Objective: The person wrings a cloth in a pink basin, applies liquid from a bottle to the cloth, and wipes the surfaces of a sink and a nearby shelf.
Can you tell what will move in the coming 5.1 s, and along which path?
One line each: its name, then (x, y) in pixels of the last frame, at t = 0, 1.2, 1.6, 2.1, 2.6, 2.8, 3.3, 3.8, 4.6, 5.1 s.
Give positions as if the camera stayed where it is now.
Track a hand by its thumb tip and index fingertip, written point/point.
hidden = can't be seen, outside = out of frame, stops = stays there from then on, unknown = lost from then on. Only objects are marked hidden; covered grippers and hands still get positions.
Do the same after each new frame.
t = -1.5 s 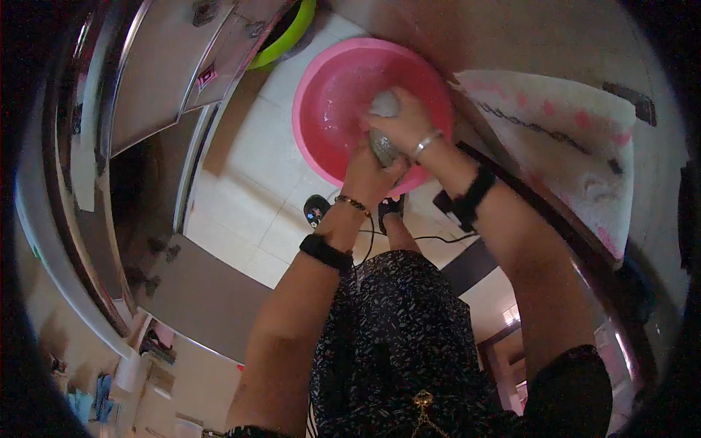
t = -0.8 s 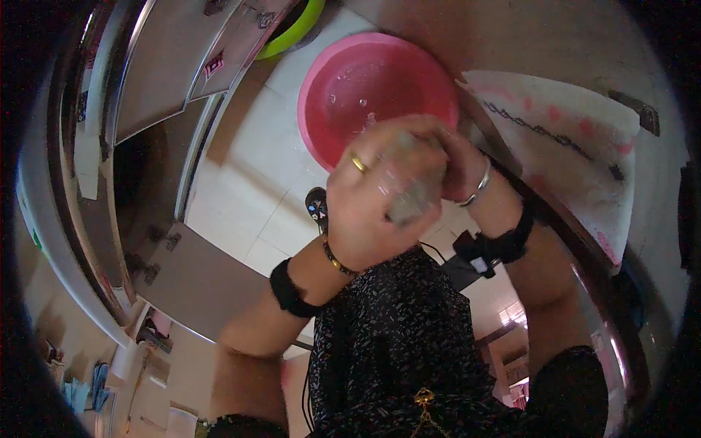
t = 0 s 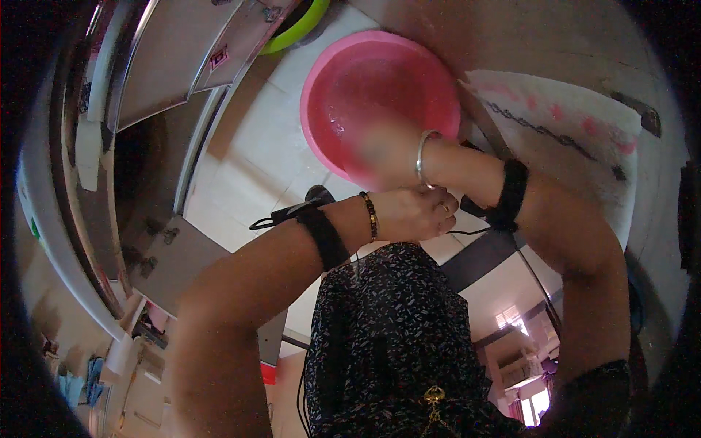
gray cleaning cloth: (400, 175) (389, 186) (391, 207) (388, 214) (387, 225) (401, 185) (267, 153) (273, 193) (290, 184) (350, 262)
white cleaner bottle with blue cap: hidden hidden hidden hidden hidden (265, 260) (312, 249) (309, 211) (243, 208) (234, 239)
left hand: (434, 223)/(442, 215) (97, 151)/(126, 88) unknown
right hand: (372, 173)/(369, 162) (443, 180)/(439, 158) (438, 195)/(435, 167) (434, 201)/(428, 181) (421, 215)/(409, 187) (449, 195)/(429, 176) (299, 202)/(273, 162) (298, 248)/(276, 238) (221, 194)/(253, 143) (342, 296)/(354, 268)

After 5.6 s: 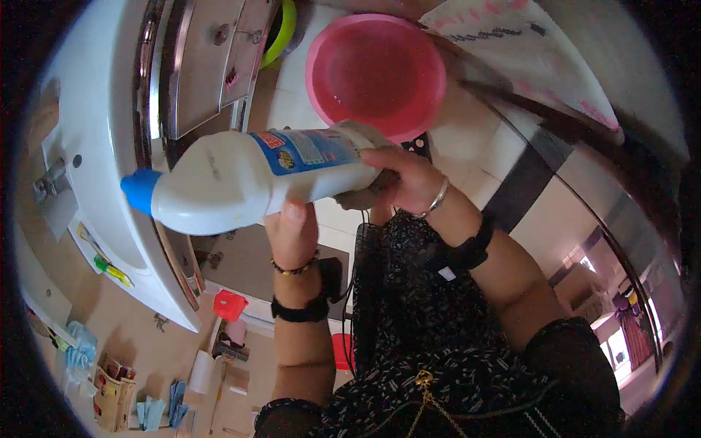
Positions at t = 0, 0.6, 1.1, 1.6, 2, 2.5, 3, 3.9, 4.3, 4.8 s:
gray cleaning cloth: (370, 175) (385, 123) (359, 119) (370, 124) (363, 142) (364, 145) (384, 132) (363, 119) (387, 140) (360, 144)
white cleaner bottle with blue cap: (268, 172) (270, 174) (286, 181) (307, 189) (300, 211) (309, 210) (300, 180) (310, 197) (302, 207) (294, 209)
left hand: (278, 210)/(256, 141) (236, 191)/(220, 173) (301, 197)/(254, 171) (319, 209)/(276, 185) (328, 214)/(275, 195) (333, 224)/(287, 197) (252, 214)/(261, 191) (278, 226)/(273, 211) (249, 246)/(249, 225) (268, 254)/(242, 230)
right hand: (372, 149)/(342, 140) (396, 108)/(382, 108) (338, 139)/(344, 121) (345, 129)/(349, 117) (328, 221)/(328, 195) (338, 205)/(332, 183) (372, 179)/(369, 160) (350, 132)/(350, 115) (441, 109)/(404, 100) (372, 134)/(347, 106)

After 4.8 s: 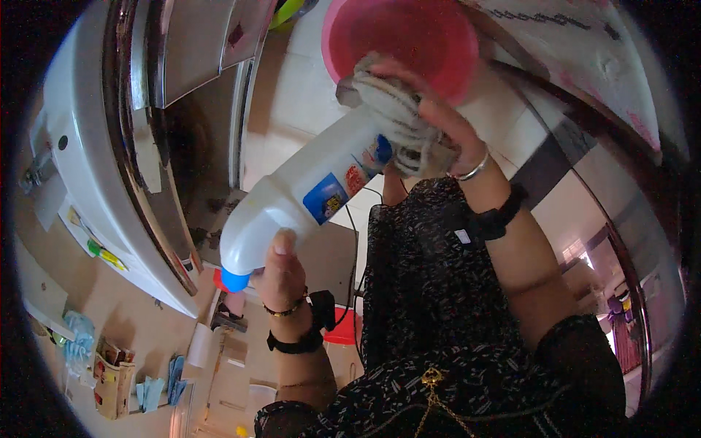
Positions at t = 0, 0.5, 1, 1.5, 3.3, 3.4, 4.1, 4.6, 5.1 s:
gray cleaning cloth: (400, 118) (433, 159) (331, 167) (334, 158) (306, 106) (316, 99) (383, 175) (400, 181) (396, 177)
white cleaner bottle with blue cap: (312, 188) (304, 177) (334, 224) (305, 238) (342, 224) (343, 216) (225, 136) (180, 122) hidden
left hand: (279, 242)/(248, 210) (266, 250)/(243, 224) (351, 239)/(317, 208) (329, 238)/(291, 217) (346, 268)/(341, 244) (346, 267)/(338, 242) (189, 161)/(195, 158) (174, 154)/(177, 155) (172, 91)/(162, 94)
right hand: (418, 109)/(386, 71) (444, 135)/(415, 110) (331, 183)/(334, 155) (324, 233)/(328, 213) (344, 168)/(349, 168) (353, 147)/(359, 148) (392, 195)/(394, 194) (397, 210)/(400, 207) (397, 207)/(398, 210)

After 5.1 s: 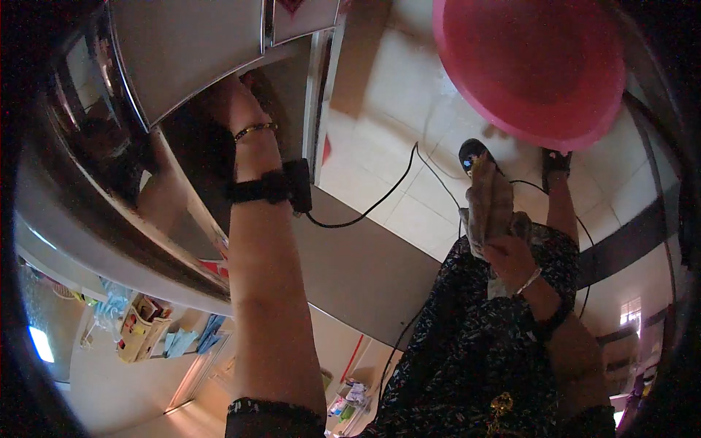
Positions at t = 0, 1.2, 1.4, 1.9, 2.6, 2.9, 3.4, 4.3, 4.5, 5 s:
gray cleaning cloth: (492, 210) (543, 62) (540, 46) (540, 50) (554, 90) (560, 93) (559, 79) (596, 62) (625, 94) (645, 127)
left hand: (220, 69)/(211, 71) (450, 126)/(457, 119) (456, 129)/(464, 123) (489, 119)/(493, 112) (523, 85)/(541, 79) (529, 79)/(567, 77) (562, 109)/(536, 61) (596, 72)/(584, 43) (660, 173)/(675, 155) (661, 240)/(674, 185)
right hand: (484, 250)/(484, 250) (550, 88)/(553, 77) (539, 81)/(540, 71) (553, 77)/(548, 59) (595, 75)/(578, 43) (612, 38)/(539, 15) (527, 43)/(523, 22) unknown

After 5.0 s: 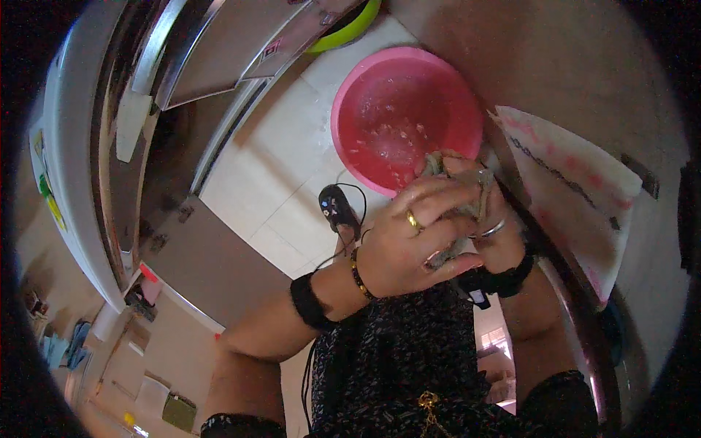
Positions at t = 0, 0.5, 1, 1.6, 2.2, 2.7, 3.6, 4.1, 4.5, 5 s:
gray cleaning cloth: (458, 197) (434, 206) (430, 217) (398, 200) (388, 267) (425, 226) (455, 202) (350, 253) (318, 164) (261, 173)
cabinet door with chrome edge: (219, 263) (219, 263) (219, 263) (219, 263) (219, 263) (221, 277) (202, 161) (178, 192) (180, 179) (177, 177)
left hand: (465, 246)/(467, 220) (440, 277)/(449, 267) (446, 272)/(451, 265) (342, 161)/(344, 155) (254, 343)/(236, 332) (254, 318)/(249, 311) (189, 156)/(187, 144) (216, 202)/(184, 175) (209, 186)/(184, 160) (196, 196)/(179, 165)
right hand: (455, 156)/(421, 153) (399, 190)/(398, 203) (402, 216)/(405, 215) (442, 197)/(420, 153) (444, 269)/(412, 240) (469, 250)/(449, 217) (483, 244)/(469, 190) (373, 270)/(375, 224) (281, 128)/(310, 85) (239, 140)/(261, 102)

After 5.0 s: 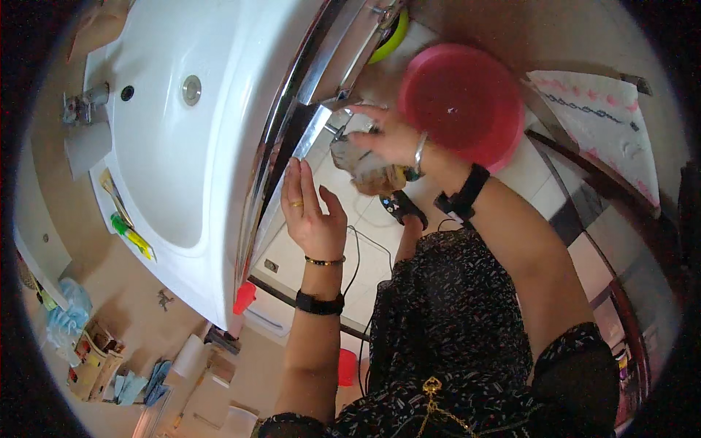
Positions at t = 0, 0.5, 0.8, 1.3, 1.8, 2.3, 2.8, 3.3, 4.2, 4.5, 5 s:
gray cleaning cloth: (370, 162) (415, 51) (406, 53) (391, 66) (429, 189) outside outside outside (440, 257) outside (303, 183)
left hand: (319, 188)/(304, 160) (320, 193)/(302, 162) (333, 181)/(298, 155) (333, 184)/(298, 147) (403, 183)/(412, 163) (400, 231)/(350, 152) (355, 289)/(352, 268) (353, 289)/(354, 270) (398, 293)/(420, 251) (371, 334)/(367, 310) (308, 351)/(310, 338)
right hand: (349, 136)/(354, 107) (368, 26)/(388, 19) (379, 38)/(390, 22) (341, 28)/(365, 21) (467, 199)/(455, 151) outside (352, 12)/outside outside (441, 256)/(418, 204) outside (289, 209)/(293, 163)

